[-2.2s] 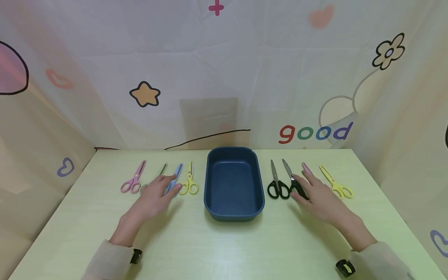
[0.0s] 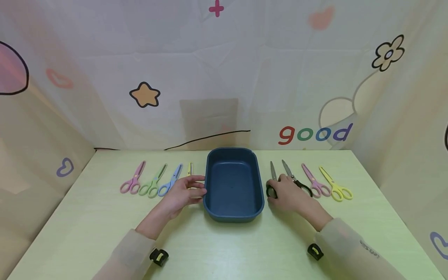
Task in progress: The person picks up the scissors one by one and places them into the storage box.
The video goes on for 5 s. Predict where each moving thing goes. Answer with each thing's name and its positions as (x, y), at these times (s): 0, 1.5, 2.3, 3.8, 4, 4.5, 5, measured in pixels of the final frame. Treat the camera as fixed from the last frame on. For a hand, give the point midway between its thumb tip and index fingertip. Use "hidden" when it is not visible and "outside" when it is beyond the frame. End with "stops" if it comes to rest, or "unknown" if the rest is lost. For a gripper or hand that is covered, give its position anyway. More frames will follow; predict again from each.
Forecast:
small black-handled scissors: (275, 181) (277, 167) (248, 171) (223, 184) (223, 184) stops
right hand: (268, 189) (267, 175) (241, 181) (218, 193) (217, 193) (216, 194) (221, 187)

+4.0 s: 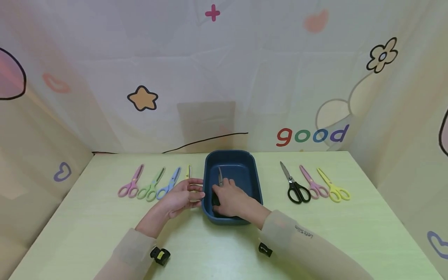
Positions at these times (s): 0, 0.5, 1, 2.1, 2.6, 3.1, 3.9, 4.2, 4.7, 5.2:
right hand: (216, 195) (215, 197) (219, 190) (261, 175) (275, 180) (280, 188) stops

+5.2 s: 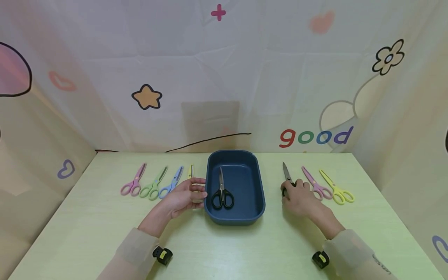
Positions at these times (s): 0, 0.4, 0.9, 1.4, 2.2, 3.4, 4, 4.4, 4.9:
large black-handled scissors: (289, 182) (288, 180) (286, 173) (278, 170) (256, 169) (240, 181) (241, 186) stops
right hand: (281, 189) (279, 188) (277, 181) (270, 179) (250, 181) (234, 191) (236, 195) stops

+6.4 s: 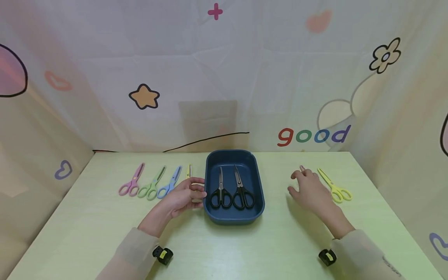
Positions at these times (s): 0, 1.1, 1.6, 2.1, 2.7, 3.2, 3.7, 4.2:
pink scissors: (308, 177) (306, 181) (305, 182) (305, 182) (305, 184) (299, 176) (288, 172) (274, 170)
right hand: (288, 181) (295, 188) (297, 184) (296, 187) (293, 189) (287, 179) (278, 179) (266, 180)

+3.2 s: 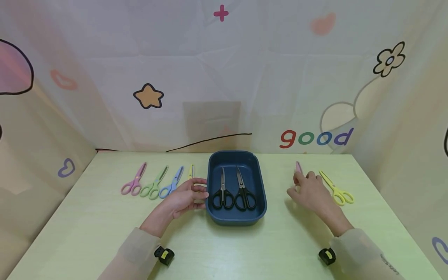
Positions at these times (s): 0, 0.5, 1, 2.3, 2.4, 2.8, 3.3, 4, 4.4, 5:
pink scissors: (302, 178) (291, 174) (277, 172) (242, 179) (242, 181) (243, 184) (243, 186) (243, 185) (244, 189) (244, 189)
right hand: (289, 180) (281, 181) (269, 182) (238, 192) (238, 193) (238, 193) (238, 196) (237, 192) (241, 188) (263, 174)

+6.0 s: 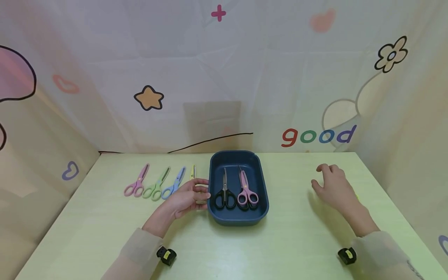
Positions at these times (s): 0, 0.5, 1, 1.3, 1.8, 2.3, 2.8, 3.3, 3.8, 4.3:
yellow scissors: (337, 185) (336, 184) (333, 185) (324, 185) (318, 184) (319, 184) (318, 184) (309, 178) (297, 171) (279, 169)
right hand: (312, 174) (324, 181) (320, 186) (310, 187) (308, 187) (308, 189) (307, 191) (298, 185) (287, 180) (271, 180)

